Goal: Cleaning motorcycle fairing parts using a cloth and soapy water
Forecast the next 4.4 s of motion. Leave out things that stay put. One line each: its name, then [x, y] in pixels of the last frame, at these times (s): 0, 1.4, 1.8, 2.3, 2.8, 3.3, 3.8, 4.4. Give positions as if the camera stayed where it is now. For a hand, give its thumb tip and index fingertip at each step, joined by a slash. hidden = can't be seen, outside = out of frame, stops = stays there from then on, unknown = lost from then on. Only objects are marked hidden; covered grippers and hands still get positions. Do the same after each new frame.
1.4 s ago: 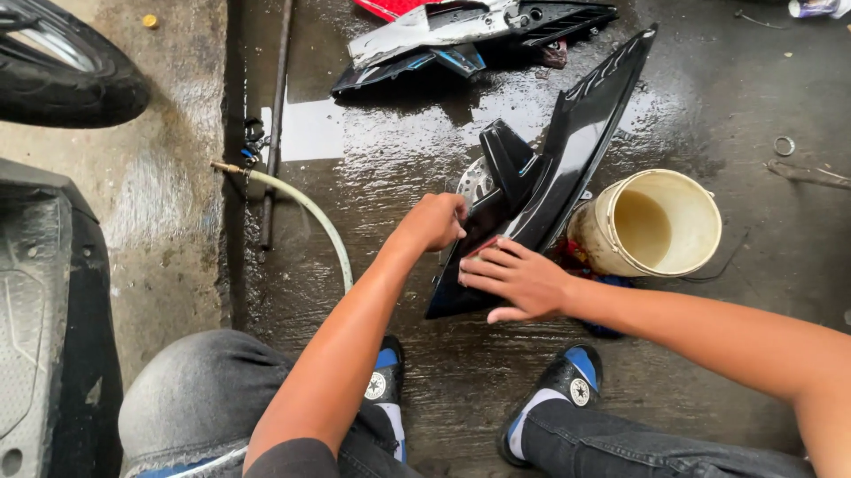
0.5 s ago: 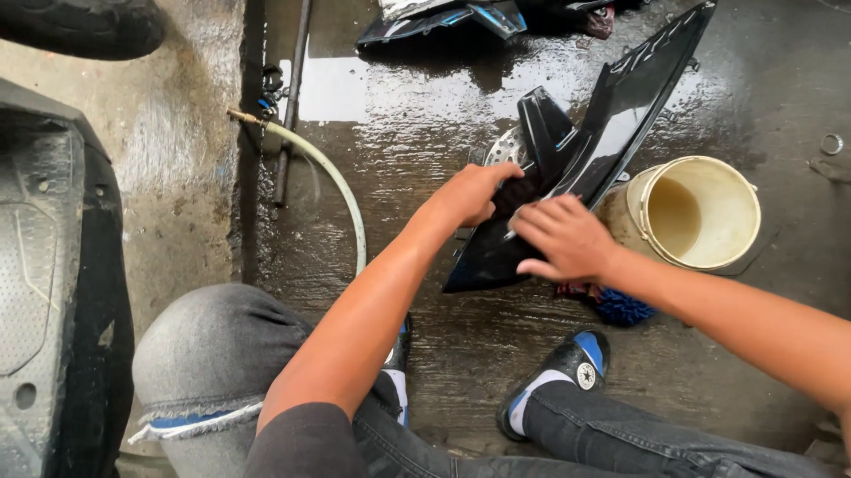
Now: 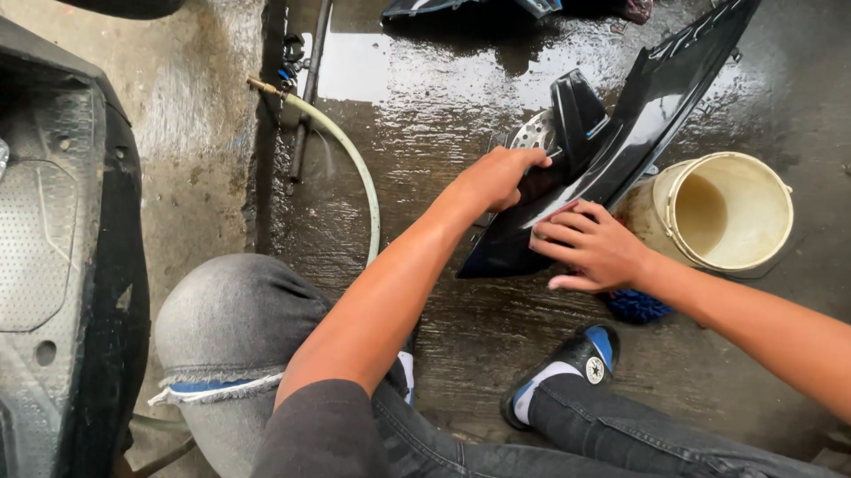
long glossy black fairing panel: [605, 157] [607, 190] [606, 188] [608, 181] [603, 186] [611, 181] [617, 179] [619, 180]
small red scrubbing pad: [558, 212] [595, 216] [625, 184] [662, 145] [596, 109] [602, 103] [608, 94] [608, 83]
left hand: [512, 191]/[547, 169] [511, 218]/[549, 177] [509, 222]/[545, 181] [513, 220]/[547, 180] [518, 203]/[550, 178] [523, 197]/[554, 179] stops
right hand: [547, 286]/[531, 242] [564, 294]/[546, 237] [605, 204]/[615, 158] [604, 195]/[619, 148] [551, 157]/[558, 109] [553, 148]/[562, 100] [548, 151]/[560, 105] [546, 157]/[562, 100]

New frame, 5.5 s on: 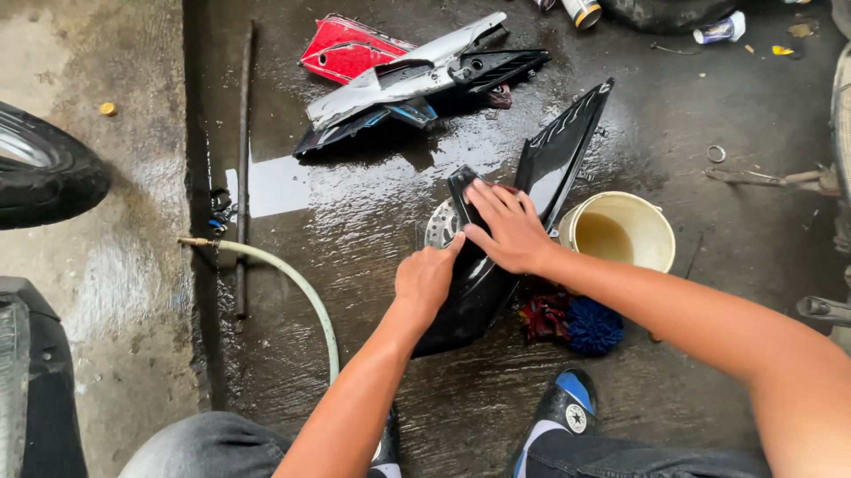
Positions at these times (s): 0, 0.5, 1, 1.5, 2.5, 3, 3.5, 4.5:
small red scrubbing pad: hidden hidden hidden hidden hidden [513, 190] [531, 203] hidden
left hand: [439, 261]/[460, 238] [440, 260]/[462, 238] [439, 261]/[461, 238] [440, 261]/[461, 238] [439, 260]/[460, 238] [439, 260]/[461, 238] [436, 260]/[461, 236] [481, 314]/[448, 232]
right hand: [466, 229]/[470, 190] [468, 219]/[472, 182] [448, 199]/[457, 165] [444, 203]/[453, 171] [445, 209]/[454, 167] [489, 246]/[488, 199] [502, 269]/[507, 230] [520, 240]/[519, 214]

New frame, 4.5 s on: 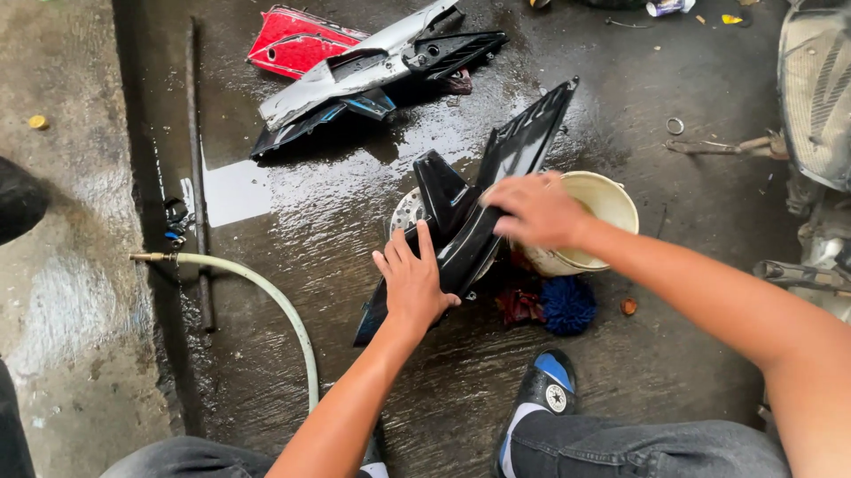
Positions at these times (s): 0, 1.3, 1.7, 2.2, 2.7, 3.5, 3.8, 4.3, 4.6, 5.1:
long glossy black fairing panel: [479, 223] [441, 223] [449, 220] [397, 229] [429, 210] [445, 213] [434, 232] [438, 219] [470, 218] [493, 268]
small red scrubbing pad: hidden [547, 173] [582, 226] [527, 196] [550, 204] [583, 214] [498, 154] [534, 163] [534, 180] [611, 199]
left hand: [458, 303]/[418, 223] [424, 282]/[356, 208] [436, 277]/[391, 210] [441, 213]/[452, 204] [361, 235]/[372, 228] [476, 237]/[467, 196] [473, 227]/[474, 197] [472, 239]/[468, 199] [457, 216]/[462, 189] [458, 284]/[418, 201]
right hand: [491, 226]/[488, 200] [530, 192]/[528, 189] [565, 212]/[567, 214] [518, 186]/[496, 201] [446, 206]/[434, 204] [571, 196]/[554, 203] [492, 169]/[487, 185] [525, 157]/[536, 143] [539, 160]/[552, 145] [602, 184]/[578, 173]

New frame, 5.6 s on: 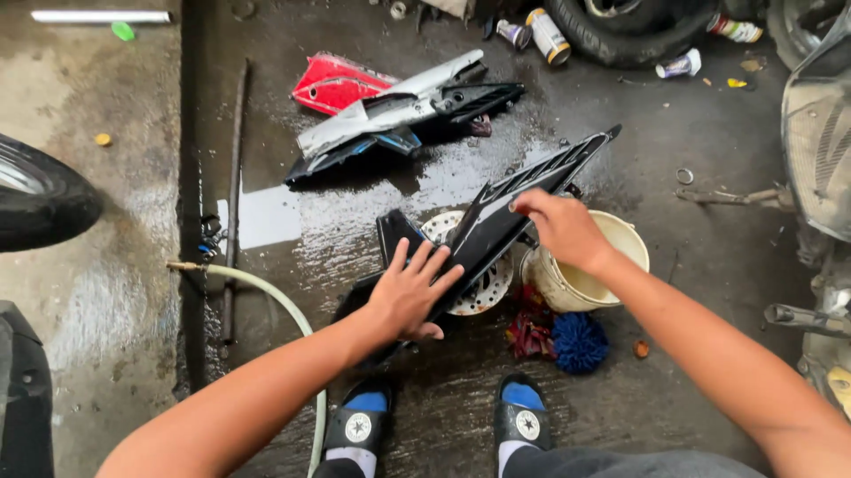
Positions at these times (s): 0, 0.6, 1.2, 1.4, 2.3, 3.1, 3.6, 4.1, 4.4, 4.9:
right hand: [532, 217]/[516, 208] [513, 254]/[483, 225] [497, 249]/[466, 223] [502, 243]/[469, 218] [513, 266]/[472, 248] [479, 258]/[447, 236] [473, 243]/[449, 232] [489, 261]/[453, 235] [517, 242]/[488, 213] [518, 252]/[487, 222]

